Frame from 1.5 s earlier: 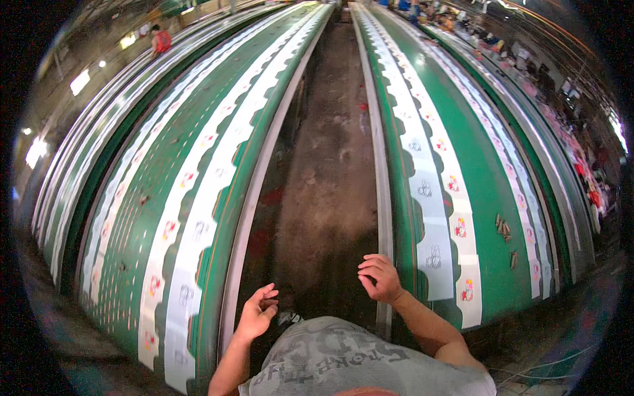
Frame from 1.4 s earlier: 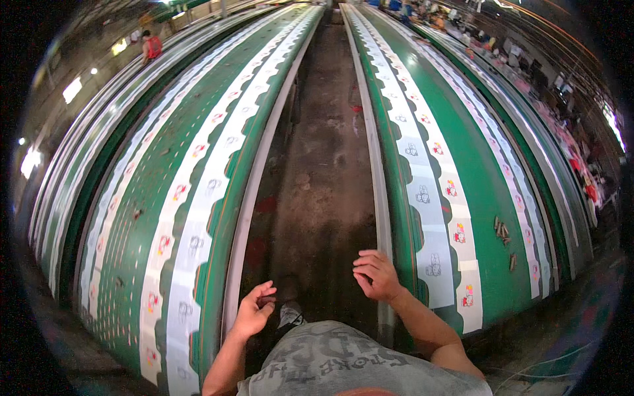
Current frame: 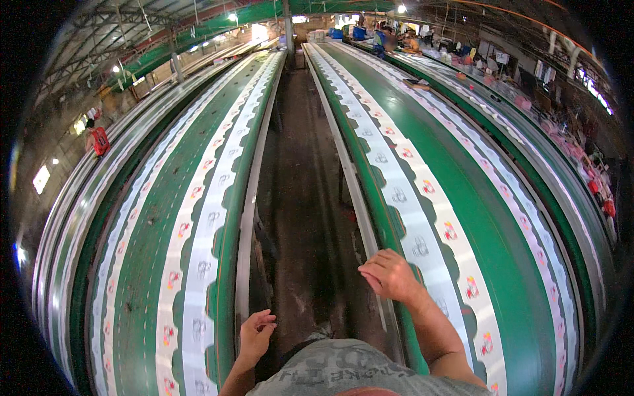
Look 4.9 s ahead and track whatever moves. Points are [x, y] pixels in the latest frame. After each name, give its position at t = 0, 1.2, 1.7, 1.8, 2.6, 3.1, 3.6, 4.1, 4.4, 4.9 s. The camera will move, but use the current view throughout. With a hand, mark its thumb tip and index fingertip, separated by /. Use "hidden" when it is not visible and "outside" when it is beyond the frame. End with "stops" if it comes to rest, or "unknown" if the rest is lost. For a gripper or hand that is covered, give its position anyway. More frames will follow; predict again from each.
left hand: [272, 325]/[270, 313] [266, 120]/[265, 119] [290, 81]/[291, 79] [293, 78]/[294, 76] [284, 68]/[284, 67] [291, 59]/[291, 58] [286, 60]/[285, 60] [293, 52]/[293, 51] stops
right hand: [365, 274]/[364, 270] [301, 99]/[298, 96] [323, 86]/[323, 85] [330, 85]/[330, 84] [303, 62]/[302, 61] [316, 58]/[316, 58] [300, 55]/[299, 54] [312, 52]/[312, 52] [303, 49]/[303, 49] [300, 47]/[300, 47]

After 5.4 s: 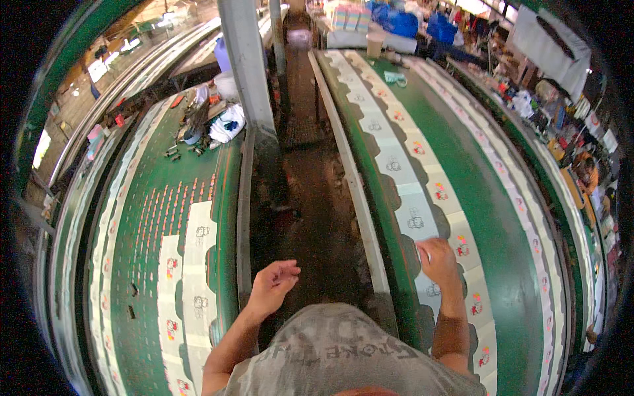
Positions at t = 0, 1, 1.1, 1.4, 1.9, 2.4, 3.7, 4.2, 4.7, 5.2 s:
left hand: [293, 280]/[293, 264] [308, 140]/[307, 138] [304, 140]/[303, 138] [294, 135]/[295, 132] [294, 120]/[292, 120] [294, 121]/[293, 123] [289, 83]/[289, 86] [309, 59]/[309, 61] [292, 70]/[291, 71] [297, 49]/[296, 51]
right hand: [419, 253]/[418, 249] [391, 123]/[388, 118] [389, 120]/[387, 116] [404, 127]/[403, 124] [400, 130]/[401, 129] [372, 83]/[373, 82] [330, 56]/[329, 55] [344, 47]/[344, 46] [335, 37]/[334, 37] [314, 31]/[312, 29]

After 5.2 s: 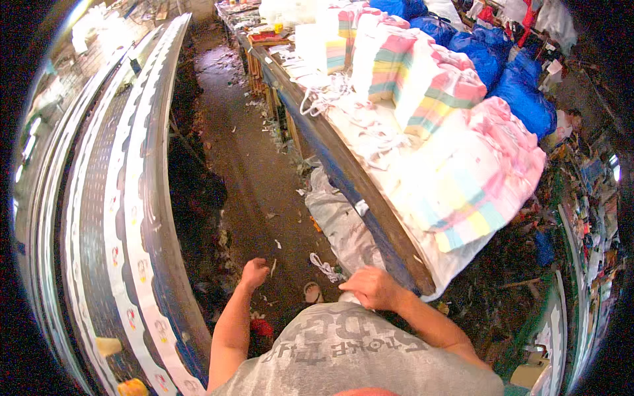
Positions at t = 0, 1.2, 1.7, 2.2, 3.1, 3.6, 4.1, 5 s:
yellow fabric pieces: [335, 42] [335, 42] [331, 53] [341, 53] [325, 190] [280, 271] [293, 341] outside
yellow fabric pieces: hidden [327, 37] [332, 39] [320, 68] [266, 204] hidden hidden hidden
left hand: [268, 270]/[263, 262] [269, 63]/[275, 53] [308, 45]/[318, 38] [311, 36]/[316, 33] [313, 154]/[321, 155] [269, 245]/[279, 253] [289, 323]/[295, 333] [469, 388]/[491, 392]
right hand: [352, 292]/[343, 287] [315, 51]/[320, 42] [319, 54]/[327, 48] [326, 70]/[340, 64] [267, 219]/[278, 235] [274, 262]/[280, 280] [289, 341]/[293, 355] outside

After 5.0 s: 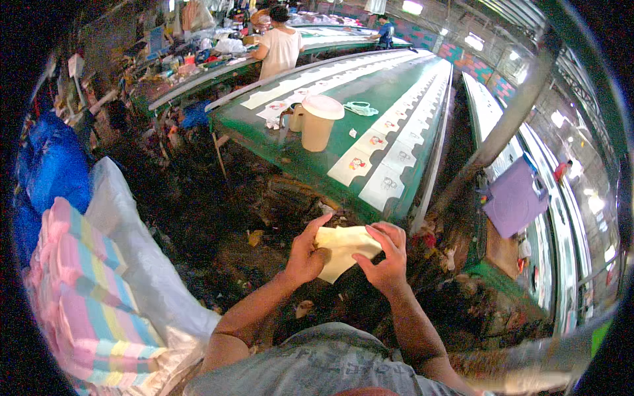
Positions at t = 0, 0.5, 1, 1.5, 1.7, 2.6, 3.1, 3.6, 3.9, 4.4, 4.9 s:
yellow fabric pieces: [344, 248] [361, 226] [405, 200] [409, 214] [406, 209] [417, 170] [412, 149] [418, 135] [418, 133] [429, 139] [435, 129]
left hand: [325, 254]/[331, 217] [349, 227]/[340, 187] [399, 203]/[390, 199] [402, 213]/[390, 208] [397, 206]/[387, 204] [421, 163]/[413, 166] [410, 147]/[406, 149] [418, 132]/[414, 134] [414, 137]/[410, 137] [413, 125]/[420, 121] [419, 117]/[427, 113]
right hand: [355, 257]/[367, 224] [369, 231]/[368, 224] [414, 198]/[409, 180] [413, 197]/[395, 192] [410, 194]/[399, 193] [425, 166]/[412, 171] [424, 148]/[414, 149] [425, 131]/[418, 135] [427, 129]/[420, 131] [441, 130]/[435, 127] [437, 121]/[434, 119]

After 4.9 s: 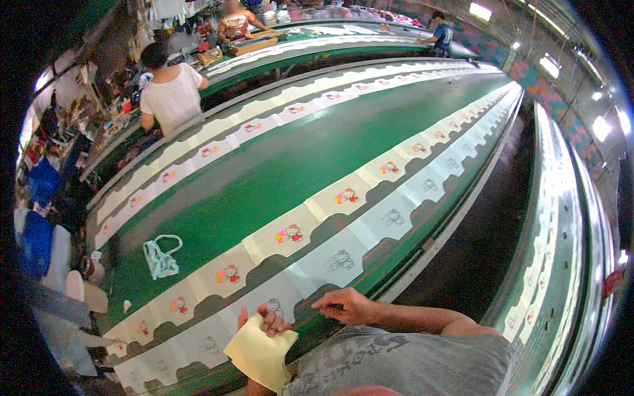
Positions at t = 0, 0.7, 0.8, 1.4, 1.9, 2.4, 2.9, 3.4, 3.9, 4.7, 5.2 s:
yellow fabric pieces: [261, 352] [387, 289] [421, 270] [465, 199] [464, 154] [496, 138] [508, 128] [518, 116] [524, 109] [527, 106] [531, 102]
left hand: [242, 308]/[262, 308] [383, 251]/[408, 252] [416, 237]/[440, 241] [467, 179]/[473, 181] [460, 136]/[466, 138] [495, 128]/[502, 131] [506, 121]/[513, 125] [516, 111]/[522, 114] [523, 104]/[527, 107] [526, 104]/[530, 105] [532, 100]/[534, 103]
right hand: [323, 314]/[314, 308] [425, 274]/[420, 267] [456, 258]/[452, 251] [510, 239]/[510, 233] [520, 186]/[522, 184] [543, 192]/[544, 191] [546, 169]/[547, 168] [545, 146]/[545, 145] [546, 141]/[547, 141] [539, 124]/[539, 123] [543, 124]/[543, 124]

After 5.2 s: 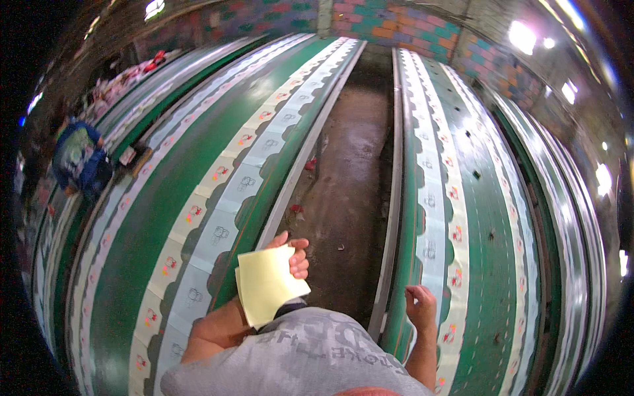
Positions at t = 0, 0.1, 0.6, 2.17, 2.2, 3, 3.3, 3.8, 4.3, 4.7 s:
yellow fabric pieces: [268, 283] [278, 252] [311, 148] [358, 52] [358, 51] [370, 44] [374, 40] [367, 36] [363, 36] [361, 35]
left hand: [284, 234]/[305, 244] [290, 205]/[312, 211] [316, 127]/[327, 125] [357, 48]/[362, 48] [357, 47]/[362, 46] [373, 42]/[375, 42] [375, 39]/[378, 38] [365, 34]/[367, 34] [357, 34]/[357, 33] [354, 34]/[352, 34]
right hand: [407, 293]/[407, 289] [402, 261]/[400, 255] [396, 153]/[394, 150] [393, 66]/[393, 66] [392, 63]/[392, 63] [391, 52]/[391, 51] [398, 51]/[398, 50] [373, 36]/[372, 35] [363, 35]/[362, 35] [358, 35]/[357, 35]

